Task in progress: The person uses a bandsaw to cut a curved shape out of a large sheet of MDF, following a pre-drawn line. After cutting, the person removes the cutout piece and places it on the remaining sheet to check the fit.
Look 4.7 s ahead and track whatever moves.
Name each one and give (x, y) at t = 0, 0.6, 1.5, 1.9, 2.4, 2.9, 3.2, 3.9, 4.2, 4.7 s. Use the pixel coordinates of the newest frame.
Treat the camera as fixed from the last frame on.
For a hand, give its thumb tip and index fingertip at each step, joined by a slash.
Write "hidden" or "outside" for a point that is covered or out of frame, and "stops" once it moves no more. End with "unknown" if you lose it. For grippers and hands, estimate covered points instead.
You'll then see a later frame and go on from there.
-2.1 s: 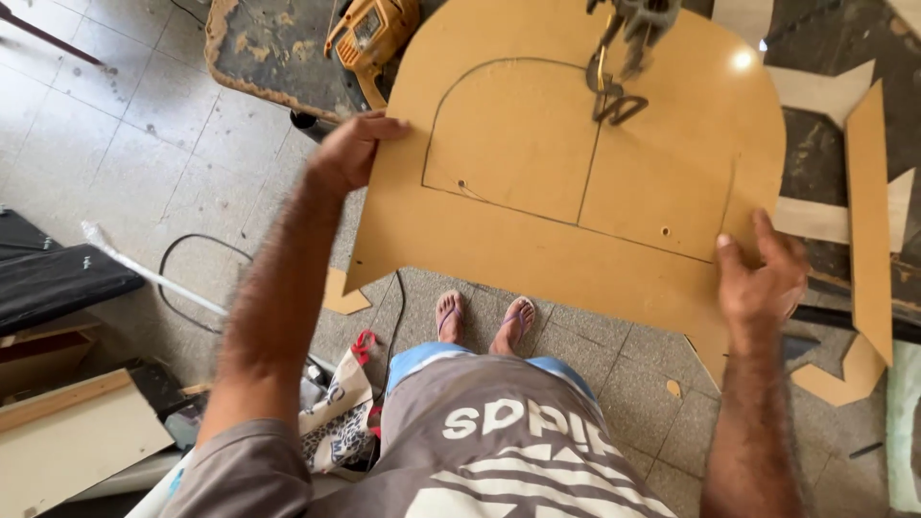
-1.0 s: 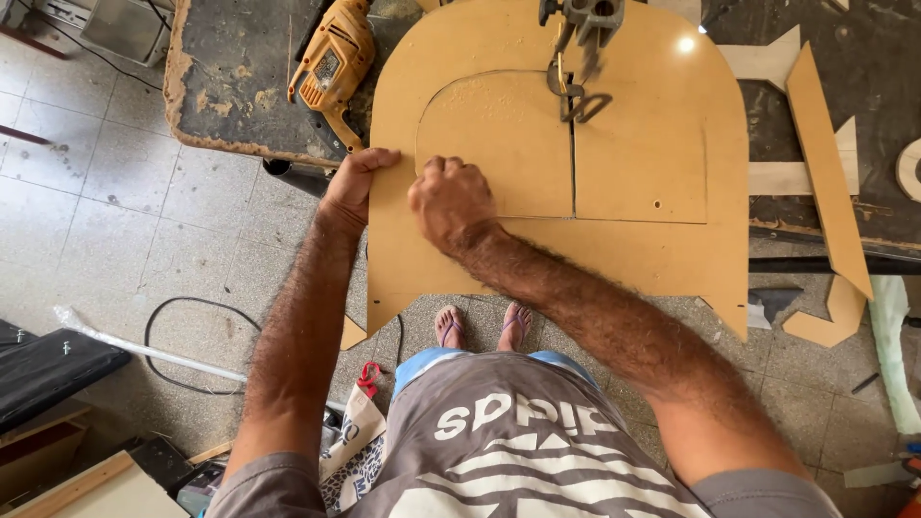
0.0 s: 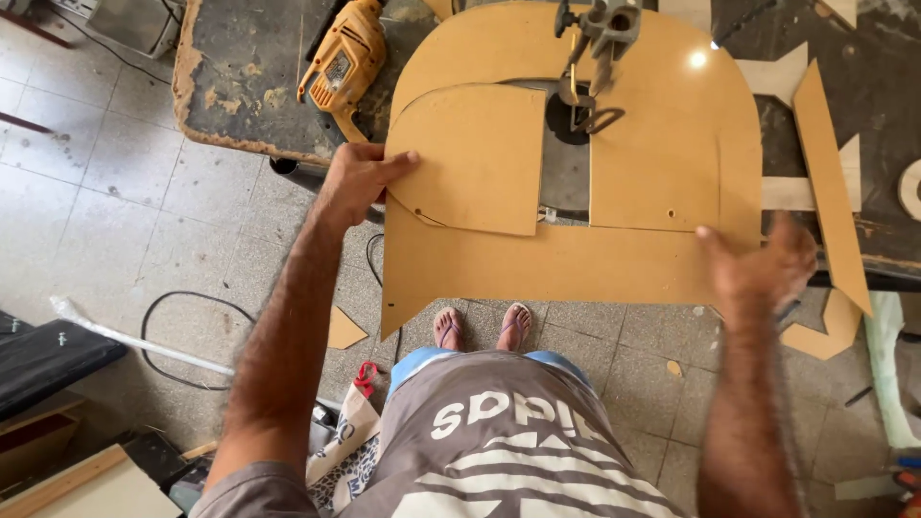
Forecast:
large D-shaped MDF sheet: (602, 181) (599, 180) (631, 178) (681, 178) (718, 167) (733, 152) (739, 149) (731, 142) stops
rounded MDF cutout piece: (468, 155) (375, 152) (289, 95) stops
left hand: (418, 155)/(415, 163) (294, 164)/(292, 181) (394, 210)/(402, 199) (516, 272)/(455, 195) (556, 254)/(510, 187) (579, 244)/(533, 179) (587, 238)/(540, 175) (583, 229)/(536, 167) stops
right hand: (701, 228)/(781, 208) (712, 250)/(732, 256) (739, 262)/(757, 261) (776, 263)/(794, 264) (807, 248)/(838, 251) (822, 228)/(840, 227) (825, 221)/(844, 220) (827, 214)/(842, 212) (827, 210)/(843, 199) (828, 208)/(851, 198)

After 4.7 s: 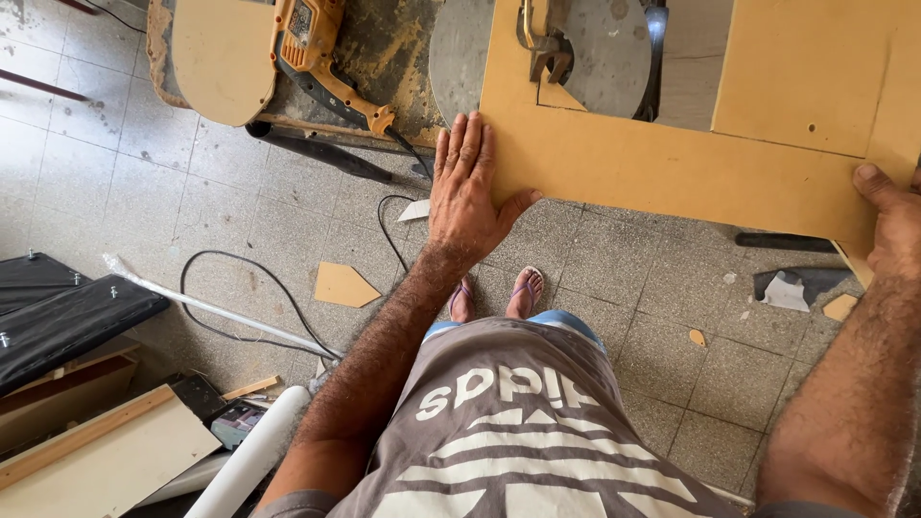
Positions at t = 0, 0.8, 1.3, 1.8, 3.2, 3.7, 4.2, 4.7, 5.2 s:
large D-shaped MDF sheet: (730, 85) (731, 81) (731, 79) (730, 80) (731, 75) (733, 72) stops
left hand: (539, 195)/(488, 124) (539, 192)/(489, 123) (539, 190)/(488, 118) (538, 188)/(487, 116) (536, 177)/(487, 105) (536, 175)/(486, 101) (536, 172)/(489, 98) (536, 167)/(488, 93) (537, 166)/(489, 90)
right hand: (860, 167)/(892, 154) (862, 163)/(897, 161) (861, 163)/(887, 146) (861, 163)/(882, 155) (858, 162)/(879, 170) (858, 160)/(878, 169) (856, 162)/(870, 170) (855, 159)/(869, 160) (854, 159)/(871, 161)

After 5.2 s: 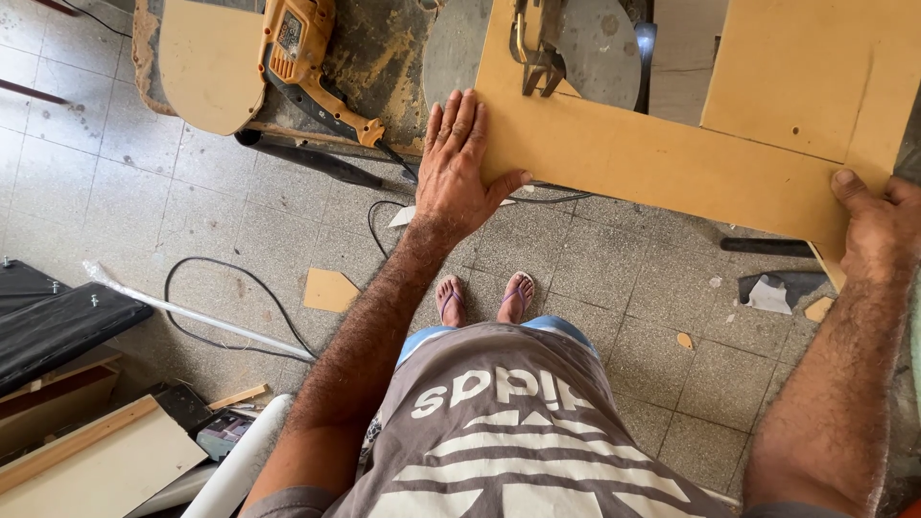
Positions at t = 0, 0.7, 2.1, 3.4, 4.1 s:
large D-shaped MDF sheet: (721, 81) (719, 79) (722, 76) (721, 116) (709, 149)
left hand: (530, 178)/(482, 102) (529, 171)/(481, 94) (530, 164)/(481, 86) (513, 157)/(478, 83) (452, 122)/(428, 63)
right hand: (834, 170)/(850, 172) (832, 170)/(850, 189) (832, 169)/(848, 178) (805, 242)/(828, 251) (763, 289)/(773, 302)

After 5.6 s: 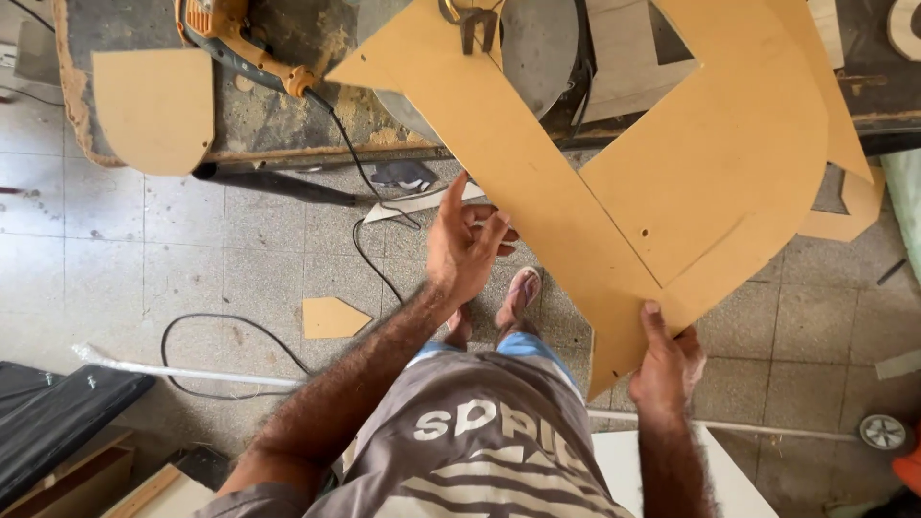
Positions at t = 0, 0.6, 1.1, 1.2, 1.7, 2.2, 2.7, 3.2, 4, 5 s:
large D-shaped MDF sheet: (627, 148) (621, 163) (618, 155) (612, 160) (587, 183) (560, 198) (555, 198) (551, 194) (545, 196) (544, 191)
left hand: (504, 208)/(461, 170) (497, 182)/(434, 151) (493, 182)/(438, 147) (486, 184)/(433, 147) (455, 180)/(417, 136) (428, 166)/(398, 128) (426, 161)/(395, 126) (421, 156)/(395, 123) (414, 148)/(387, 114) (414, 142)/(387, 107)
right hand: (646, 302)/(658, 317) (638, 327)/(616, 346) (666, 313)/(645, 315) (671, 317)/(640, 320) (721, 243)/(758, 205) (676, 288)/(750, 262) (672, 290)/(741, 264) (671, 288)/(735, 255) (656, 292)/(730, 273) (654, 292)/(725, 273)

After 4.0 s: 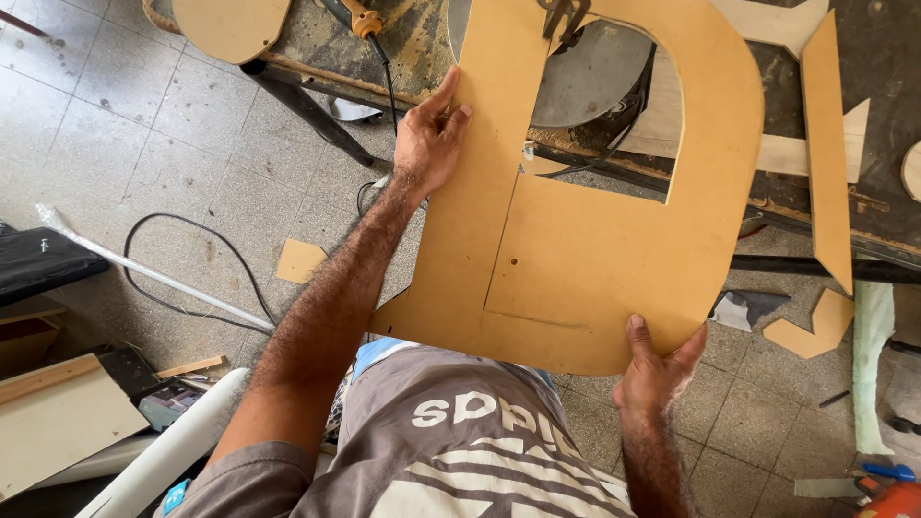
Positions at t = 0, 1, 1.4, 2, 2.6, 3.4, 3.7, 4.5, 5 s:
large D-shaped MDF sheet: (567, 194) (568, 190) (570, 187) (568, 173) (573, 157) (577, 148) (571, 147) stops
left hand: (464, 107)/(451, 67) (466, 103)/(453, 62) (467, 100)/(454, 61) (467, 86)/(453, 45) (471, 69)/(455, 35) (480, 57)/(461, 19) (483, 55)/(458, 19) (476, 57)/(453, 26) (473, 57)/(451, 27)
right hand: (636, 318)/(706, 324) (634, 317)/(701, 322) (639, 311)/(708, 318) (637, 301)/(706, 302) (647, 280)/(712, 274) (650, 162)/(686, 149) (603, 107)/(642, 80) (595, 100)/(645, 73) (578, 104)/(632, 78)

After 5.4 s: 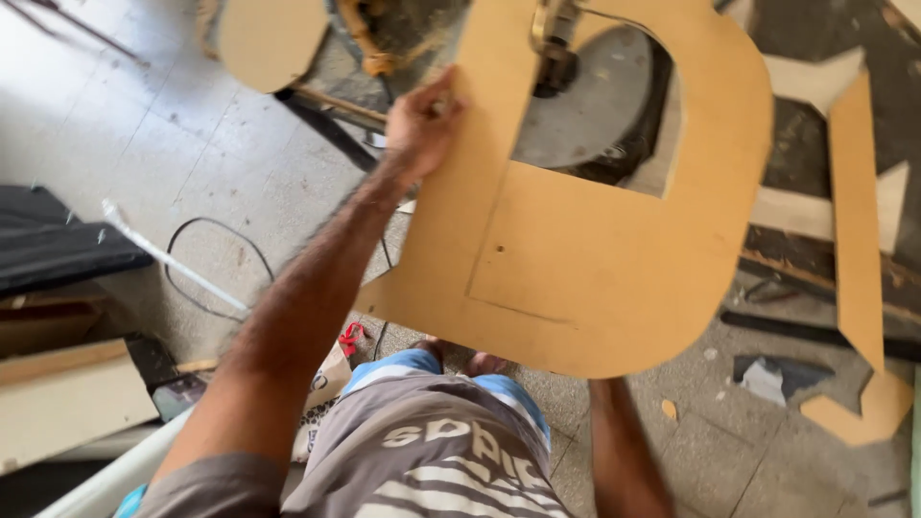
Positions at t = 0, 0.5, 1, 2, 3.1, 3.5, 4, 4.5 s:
large D-shaped MDF sheet: (564, 187) (616, 212) stops
rounded MDF cutout piece: (271, 36) (271, 36) (287, 43) (441, 152) (576, 287) (581, 306) (594, 297) (581, 296)
left hand: (463, 103)/(452, 73) (347, 90)/(352, 87) (259, 87)/(266, 96) (348, 186)/(341, 184) (504, 236)/(507, 235) (506, 272)/(511, 278) (495, 268)/(506, 269) (489, 272)/(497, 271)
right hand: (586, 334)/(598, 346) (565, 422)/(579, 416) (550, 441)/(569, 432) (542, 340)/(569, 320) (639, 357)/(628, 345) (671, 347)/(659, 341) (661, 349)/(664, 312) (651, 348)/(658, 318)

